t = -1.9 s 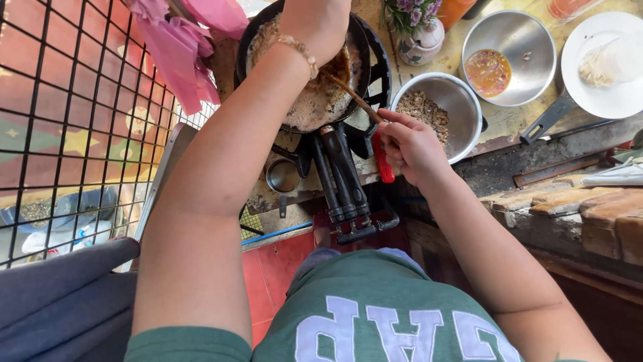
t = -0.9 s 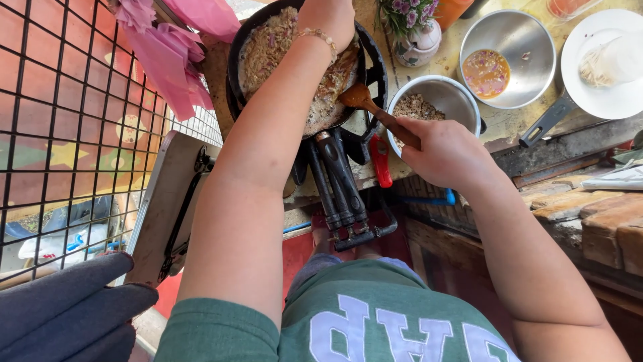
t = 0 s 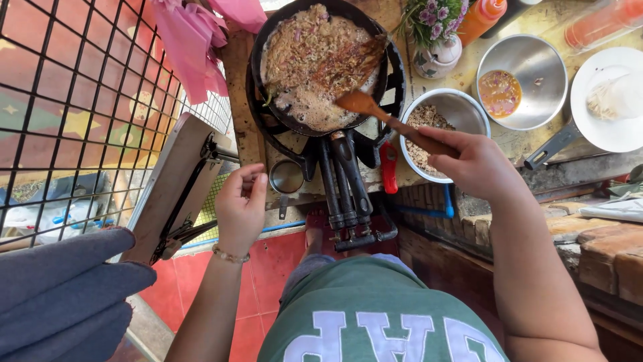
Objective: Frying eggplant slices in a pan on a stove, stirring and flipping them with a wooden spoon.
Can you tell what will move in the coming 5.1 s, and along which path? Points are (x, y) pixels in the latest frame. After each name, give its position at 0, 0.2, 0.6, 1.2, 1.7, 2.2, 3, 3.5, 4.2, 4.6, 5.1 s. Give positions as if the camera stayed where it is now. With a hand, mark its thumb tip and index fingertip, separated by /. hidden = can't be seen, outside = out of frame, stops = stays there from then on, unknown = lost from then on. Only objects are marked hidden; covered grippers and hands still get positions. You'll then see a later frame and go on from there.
wooden spatula: (392, 122) (374, 97) (378, 104) (383, 106) (346, 122) (349, 125) (486, 106) (458, 102) (430, 101) (419, 98) (445, 76)
black frying pan: (320, 66) (320, 66) (320, 66) (320, 66) (320, 70) (327, 85) (410, 67) (384, 70) (366, 65) (363, 62) (384, 29)
flattened battered eggplant with stem: (347, 66) (347, 66) (347, 66) (347, 66) (347, 66) (357, 93) hidden hidden (383, 67) (375, 65) (399, 34)
flattened battered eggplant with stem: (301, 45) (301, 45) (301, 45) (301, 45) (301, 45) (293, 92) hidden hidden hidden hidden (341, 29)
left hand: (263, 174)/(263, 166) (267, 179)/(268, 171) (273, 184)/(275, 178) (302, 194)/(304, 188) (325, 218)/(327, 214) (322, 239)/(320, 236) (342, 240)/(338, 255) (344, 245)/(335, 255) (344, 251)/(334, 252) (340, 246)/(335, 252) (339, 238)/(337, 250)
right hand: (431, 162)/(422, 131) (403, 143)/(402, 113) (406, 151)/(404, 125) (405, 148)/(405, 123) (349, 192)/(368, 183) (369, 186)/(374, 178) (464, 164)/(486, 155) (447, 169)/(467, 158) (432, 170)/(439, 158) (423, 170)/(426, 153) (442, 165)/(458, 159)

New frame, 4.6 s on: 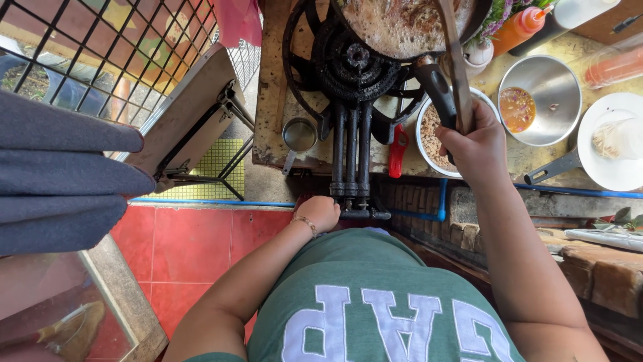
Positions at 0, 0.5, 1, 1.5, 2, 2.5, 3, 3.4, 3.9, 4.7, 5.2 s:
wooden spatula: (456, 60) (484, 45) (490, 44) (454, 50) (449, 53) (454, 54) (458, 54) (458, 55) (454, 54) (375, 91) (372, 91)
black frying pan: (410, 18) outside outside outside outside (409, 1) (412, 4) (414, 10) (410, 9) (361, 36) (363, 33)
flattened battered eggplant with stem: (424, 17) outside outside (426, 5) (419, 9) (422, 11) (425, 10) (426, 12) (422, 11) (389, 51) (385, 52)
flattened battered eggplant with stem: hidden outside outside outside outside hidden hidden hidden hidden (339, 13) (348, 7)
left hand: (337, 208)/(330, 215) (337, 203)/(331, 215) (336, 204)/(330, 216) (339, 212)/(330, 215) (338, 213)/(331, 215) (336, 212)/(331, 213) (335, 212)/(331, 213) (335, 212)/(331, 212) (335, 213)/(331, 212) (330, 208)/(319, 207) (325, 158)/(318, 158)
right hand: (442, 134)/(449, 117) (460, 133)/(477, 129) (464, 129)/(481, 126) (437, 132)/(450, 129) (431, 129)/(444, 124) (438, 131)/(449, 121) (441, 133)/(452, 120) (440, 132)/(453, 119) (436, 132)/(449, 121) (384, 161)/(389, 155) (378, 151)/(386, 149)

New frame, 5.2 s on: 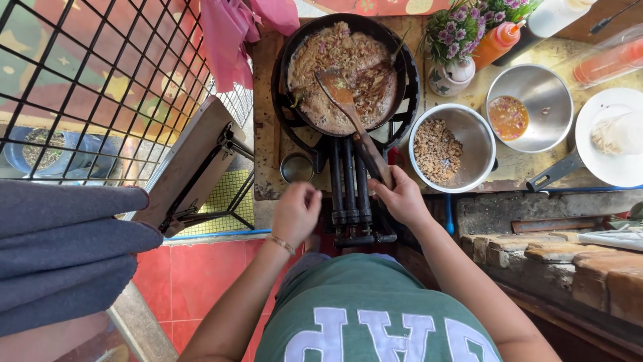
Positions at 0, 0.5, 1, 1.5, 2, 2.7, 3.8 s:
wooden spatula: (359, 126) (411, 118) (368, 138) (330, 132) (327, 114) (334, 98) (339, 106)
flattened battered eggplant with stem: (325, 54) (328, 55) (331, 54) (332, 51) (333, 50) (340, 45) (342, 50)
left hand: (321, 194)/(314, 194) (299, 113)/(295, 104) (294, 94)/(294, 94) (301, 57)/(305, 63) (300, 51)/(303, 57) (305, 45)/(306, 48) (310, 68)/(310, 73)
right hand: (372, 182)/(379, 178) (424, 164)/(438, 144) (398, 184)/(392, 156) (340, 167)/(343, 142) (325, 144)/(337, 123) (329, 122)/(343, 101) (337, 134)/(348, 113)

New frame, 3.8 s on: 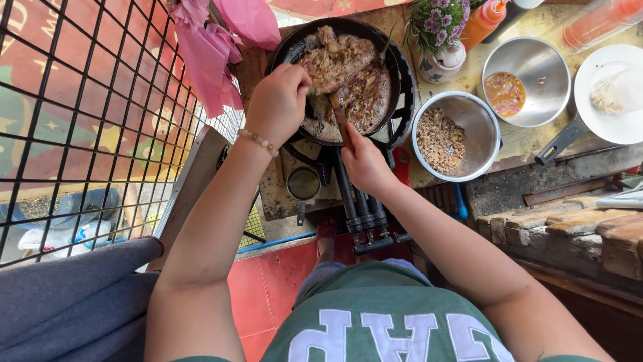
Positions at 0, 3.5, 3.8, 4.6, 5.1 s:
wooden spatula: (340, 118) (366, 87) (399, 74) (373, 86) (392, 93)
flattened battered eggplant with stem: (336, 62) (314, 62) hidden hidden (322, 67)
right hand: (343, 147)/(349, 122) (409, 99)/(399, 95) (435, 94)/(427, 87) (399, 116)/(394, 99) (425, 116)/(415, 98)

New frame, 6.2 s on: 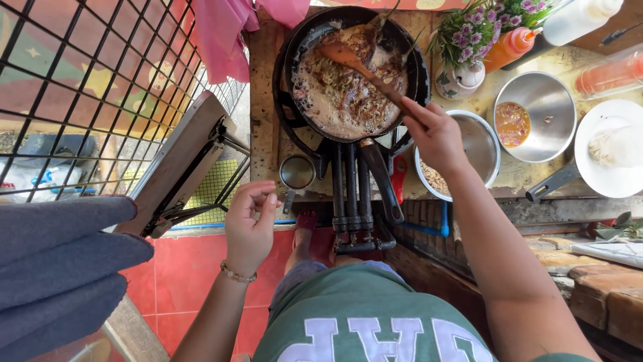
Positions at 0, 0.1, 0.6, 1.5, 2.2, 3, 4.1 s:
wooden spatula: (374, 80) (376, 88) (376, 79) (389, 91) (387, 80) (392, 104) (549, 152)
left hand: (270, 195)/(274, 190) (268, 195)/(273, 190) (274, 199)/(279, 194) (275, 202)/(279, 198) (270, 205)/(274, 201) (280, 203)/(285, 198) (377, 224)/(382, 219)
right hand: (406, 122)/(404, 100) (410, 128)/(408, 107) (412, 122)/(411, 101) (424, 115)/(419, 98) (423, 121)/(421, 100) (428, 137)/(426, 119) (567, 206)/(547, 223)

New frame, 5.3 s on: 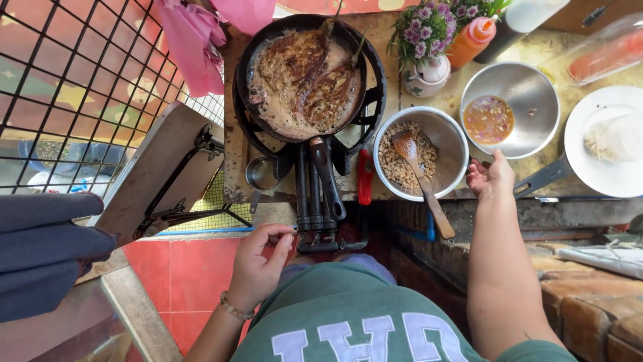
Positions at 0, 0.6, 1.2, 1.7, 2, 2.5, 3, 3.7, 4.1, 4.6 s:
steel bowl of egg mixture: (509, 110) (537, 84) outside outside outside outside outside (515, 38) (535, 104) (513, 121)
left hand: (287, 238)/(292, 232) (283, 238)/(288, 232) (224, 254)/(229, 248) (191, 268)/(198, 262) (189, 264)/(195, 259) (192, 258)/(198, 252) (193, 255)/(199, 249) (245, 234)/(253, 229) (263, 235)/(269, 232) (258, 245)/(263, 240)
right hand: (496, 148)/(481, 160) (519, 149)/(515, 141) (379, 61)/(373, 61) (322, 44)/(319, 36) (327, 30)/(324, 25) (331, 29)/(328, 22) (331, 30)/(326, 26) (497, 106)/(490, 104) (510, 160)/(507, 149) (492, 163)/(483, 157)

